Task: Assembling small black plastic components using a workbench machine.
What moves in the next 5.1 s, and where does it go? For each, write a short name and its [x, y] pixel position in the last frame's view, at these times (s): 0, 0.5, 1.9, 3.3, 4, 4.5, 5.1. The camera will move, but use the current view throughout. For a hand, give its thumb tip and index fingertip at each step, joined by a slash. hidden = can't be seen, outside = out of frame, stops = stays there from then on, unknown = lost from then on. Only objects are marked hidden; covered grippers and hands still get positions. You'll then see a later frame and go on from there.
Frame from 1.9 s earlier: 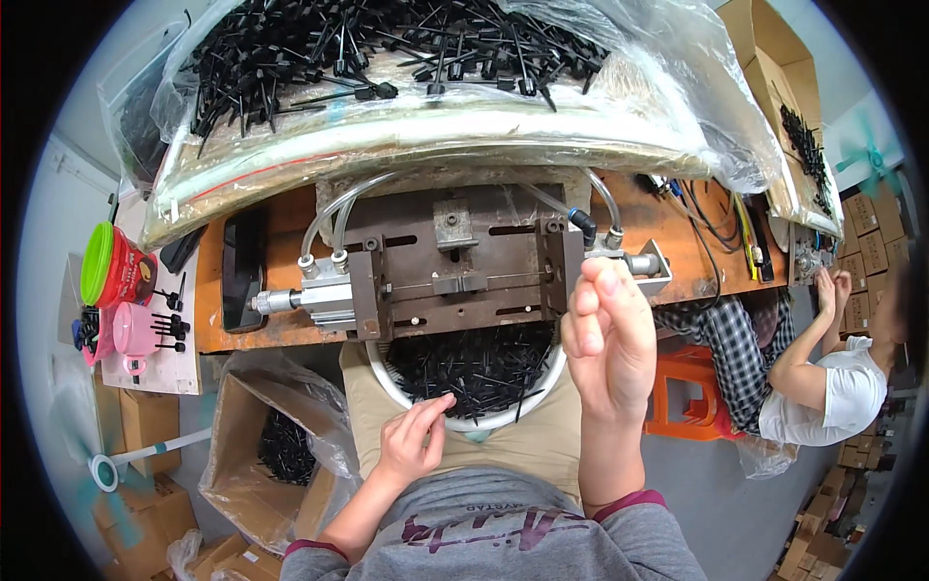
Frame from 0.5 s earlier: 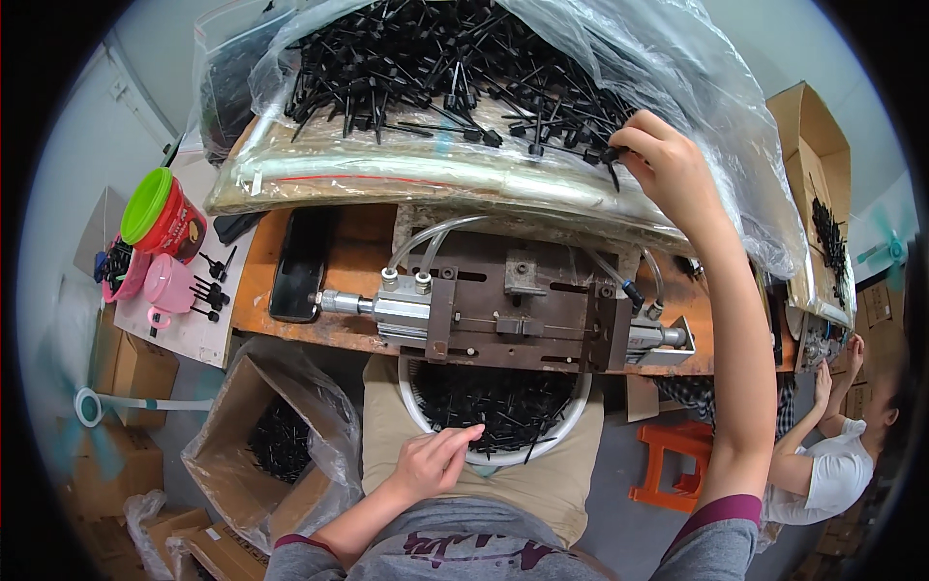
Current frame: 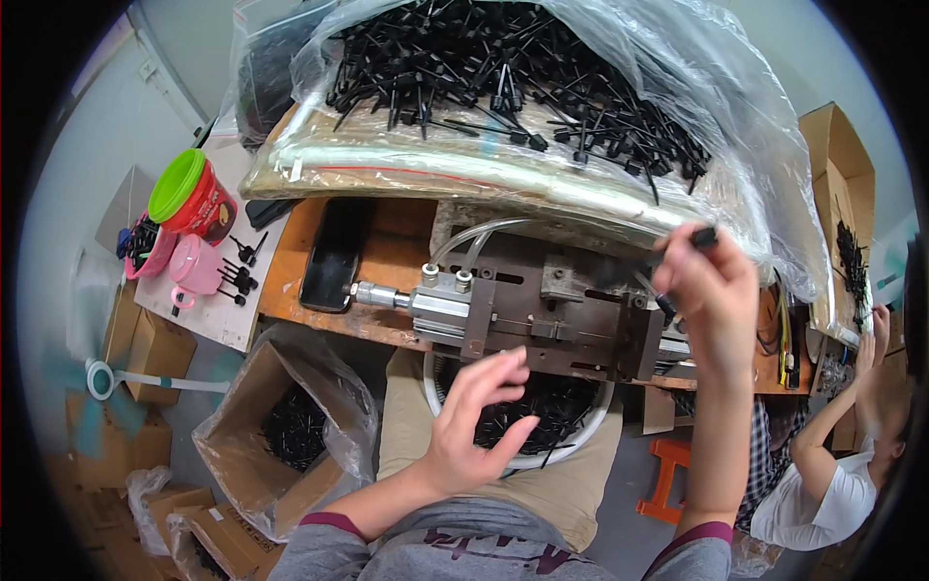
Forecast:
black plastic stem part: [656, 295] [572, 401] [560, 322] hidden hidden hidden hidden
black plastic stem part: [685, 244] [663, 331] [596, 360] hidden hidden hidden hidden
left hand: [534, 421]/[523, 365] [551, 431]/[570, 406] [545, 383]/[551, 367] outside [511, 366]/[542, 329] [445, 374]/[568, 329] [383, 423]/[563, 469]
right hand: [676, 252]/[673, 237] [640, 333]/[642, 318] [577, 411]/[586, 393] [532, 423]/[533, 411] [520, 438]/[527, 428] [533, 434]/[534, 425] [529, 436]/[525, 419]

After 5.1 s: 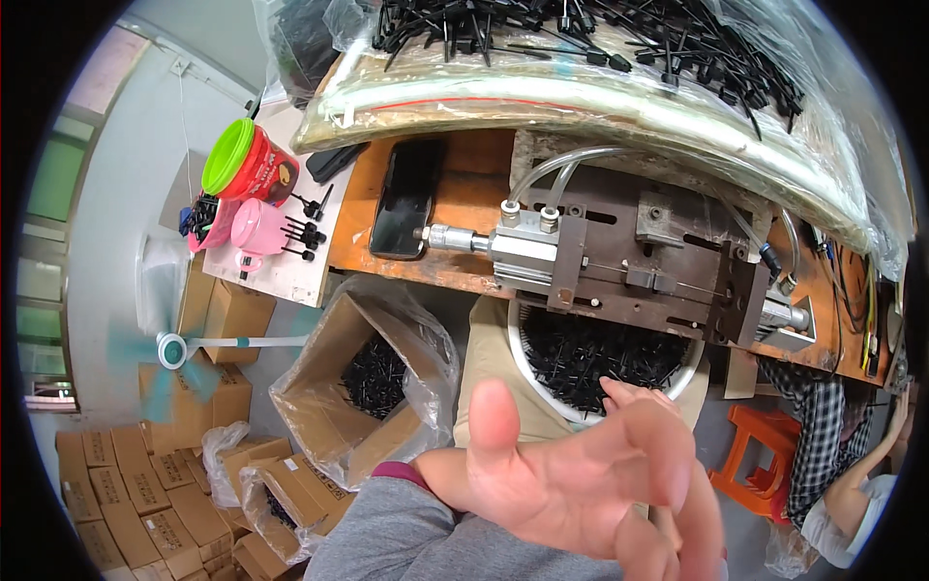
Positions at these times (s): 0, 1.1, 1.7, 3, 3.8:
small bunch of black plastic stem parts: hidden [677, 58] [687, 39] [707, 303] [744, 386]
black plastic stem part: hidden hidden hidden [638, 371] [645, 273]
left hand: [444, 395]/[654, 475] [569, 385]/[564, 324] [608, 404]/[594, 345] [621, 379]/[639, 366] [626, 348]/[638, 329]
right hand: [612, 398]/[610, 378] [694, 70]/[672, 43] [684, 55]/[665, 26] [681, 314]/[668, 296] [711, 377]/[718, 362]

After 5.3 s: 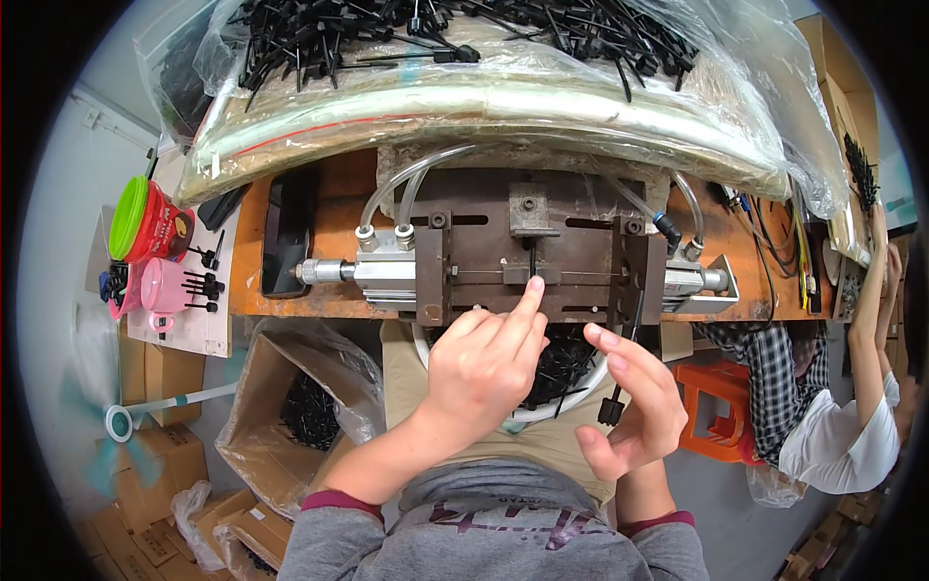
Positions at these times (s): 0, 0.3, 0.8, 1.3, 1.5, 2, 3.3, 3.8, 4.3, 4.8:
small bunch of black plastic stem parts: [621, 381] [618, 360] [576, 309] [537, 262] [534, 259] hidden hidden hidden hidden hidden
black plastic stem part: [533, 263] [533, 263] [537, 283] hidden hidden hidden hidden hidden hidden hidden
left hand: [542, 341]/[538, 319] [538, 343]/[536, 322] [533, 379]/[533, 356] [540, 420]/[539, 399] [550, 397]/[549, 371] [434, 359]/[415, 337] [422, 335]/[401, 310] [425, 337]/[405, 313] stops
right hand: [571, 414]/[610, 353] [565, 393]/[602, 363] [563, 358]/[572, 337] [540, 345]/[541, 328] [536, 340]/[539, 326] [523, 418]/[521, 405] [539, 432]/[558, 396] [531, 425]/[543, 391] [685, 90]/[688, 55] [594, 50]/[560, 6]

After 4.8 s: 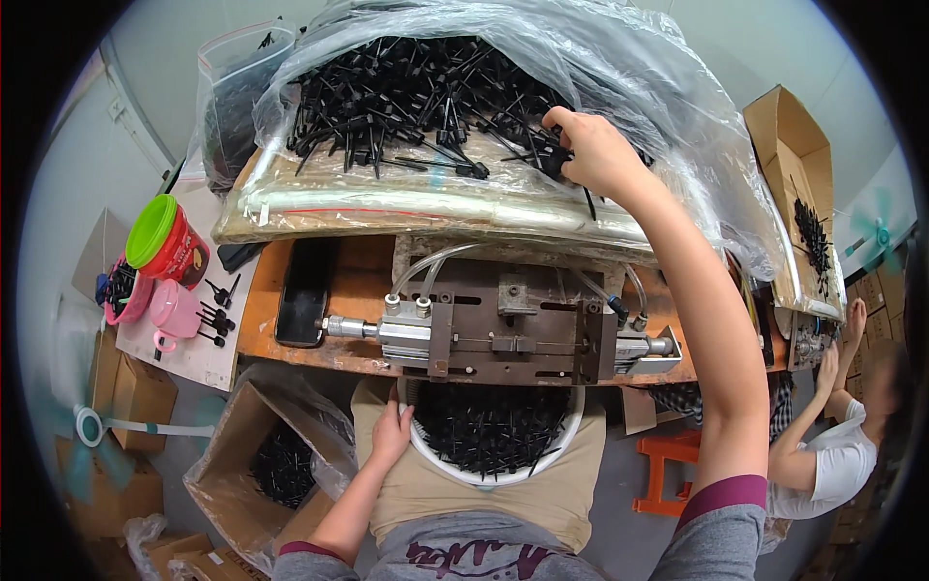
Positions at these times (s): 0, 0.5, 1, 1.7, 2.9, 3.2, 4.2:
bunch of black plastic stem parts: [556, 134] [559, 150] [654, 108] [578, 399] [618, 422] [574, 437] [593, 422]
black plastic stem part: hidden hidden hidden [537, 445] [515, 333] [515, 367] hidden
left hand: [410, 410]/[394, 387] [410, 409]/[393, 383] [409, 415]/[388, 390] [518, 469]/[537, 430] [512, 399]/[512, 382] [549, 452]/[552, 409] [513, 400]/[512, 379]
right hand: [571, 164]/[550, 125] [558, 166]/[546, 138] [626, 116]/[627, 113] [555, 411]/[557, 394] [580, 406]/[607, 399] [561, 422]/[569, 403] [579, 422]/[578, 382]

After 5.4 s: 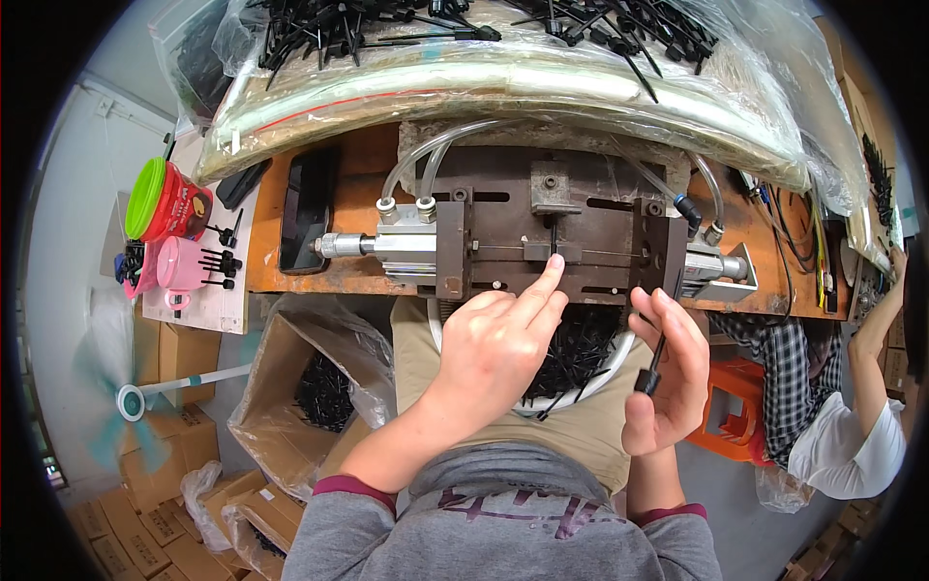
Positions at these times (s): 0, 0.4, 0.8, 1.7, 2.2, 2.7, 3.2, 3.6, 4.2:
bunch of black plastic stem parts: [655, 360] [606, 305] [556, 246] hidden hidden hidden hidden hidden hidden
black plastic stem part: [555, 241] [554, 242] [521, 299] [554, 355] [678, 227] [610, 308] [603, 318] [597, 340] [564, 350]
black plastic stem part: hidden hidden hidden hidden hidden [209, 290] [209, 290] [195, 305] [541, 367]
left hand: [548, 322]/[550, 301] [547, 324]/[549, 301] [516, 358]/[520, 329] [535, 415]/[544, 391] [352, 305]/[323, 276] [196, 141]/[142, 123] [218, 285]/[203, 283] [205, 289]/[203, 287] [536, 417]/[543, 375]
right hand: [606, 393]/[663, 318] [580, 355]/[604, 332] [556, 328]/[561, 310] [579, 305]/[565, 307] [710, 228]/[685, 224] [619, 314]/[605, 312] [612, 321]/[612, 301] [607, 333]/[606, 315] [593, 318]/[567, 327]

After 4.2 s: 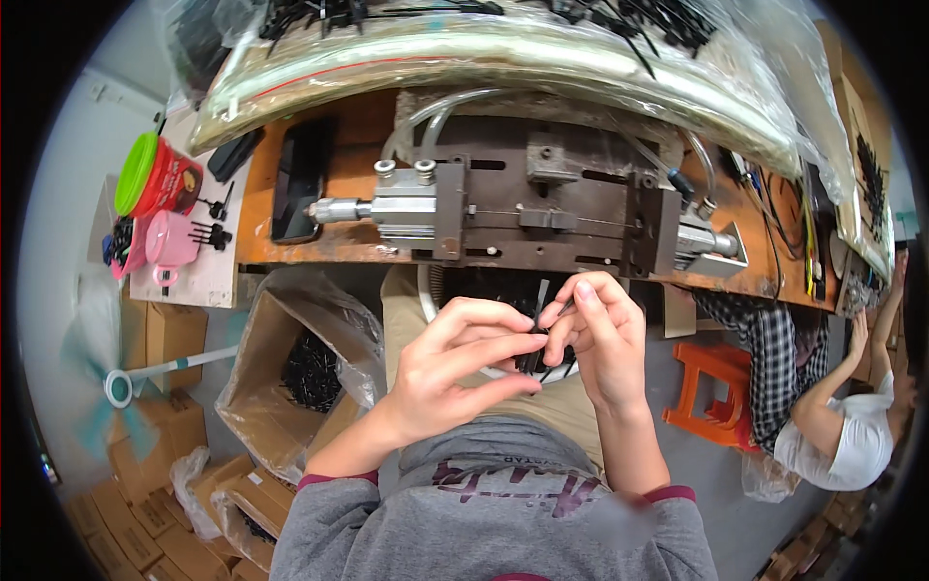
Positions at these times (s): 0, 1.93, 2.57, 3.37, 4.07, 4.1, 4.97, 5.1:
black plastic stem part: [557, 317] [569, 336] [568, 298] [547, 209] [562, 310] [560, 326] hidden hidden
black plastic stem part: [536, 331] [538, 376] [561, 363] [545, 371] hidden hidden hidden hidden
left hand: [530, 384]/[537, 340] [522, 390]/[539, 367] [528, 362]/[540, 335] [533, 291]/[542, 270] [550, 350]/[554, 326] [547, 368]/[551, 343] [446, 333]/[435, 302] [453, 336]/[442, 303]
right hand: [587, 285]/[561, 294] [596, 303]/[571, 309] [566, 310]/[555, 308] [545, 349]/[539, 342] [543, 408]/[535, 397] [542, 407]/[533, 395] [527, 364]/[528, 324] [530, 357]/[530, 323]

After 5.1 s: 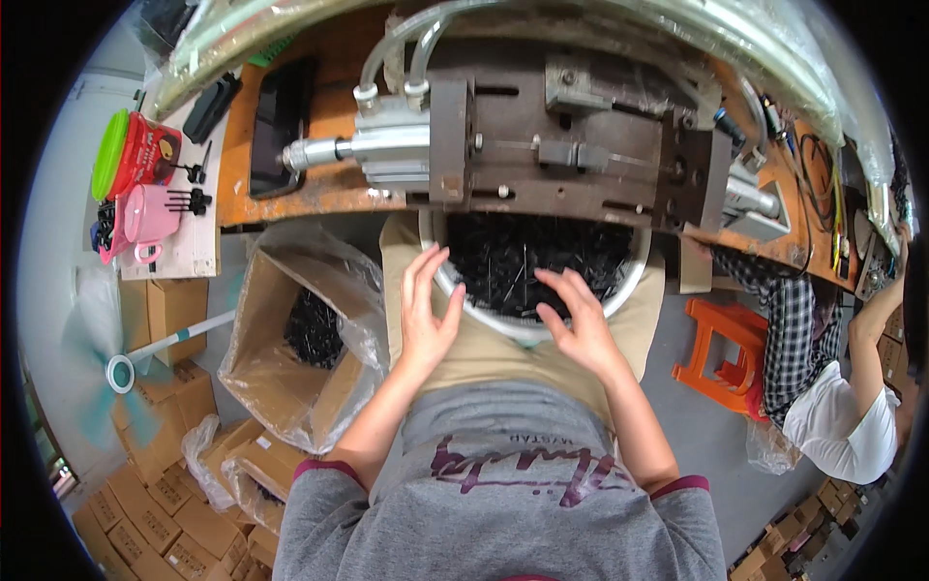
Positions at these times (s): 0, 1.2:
left hand: [459, 288]/[446, 252] [530, 334]/[537, 316]
right hand: [545, 310]/[545, 273] outside

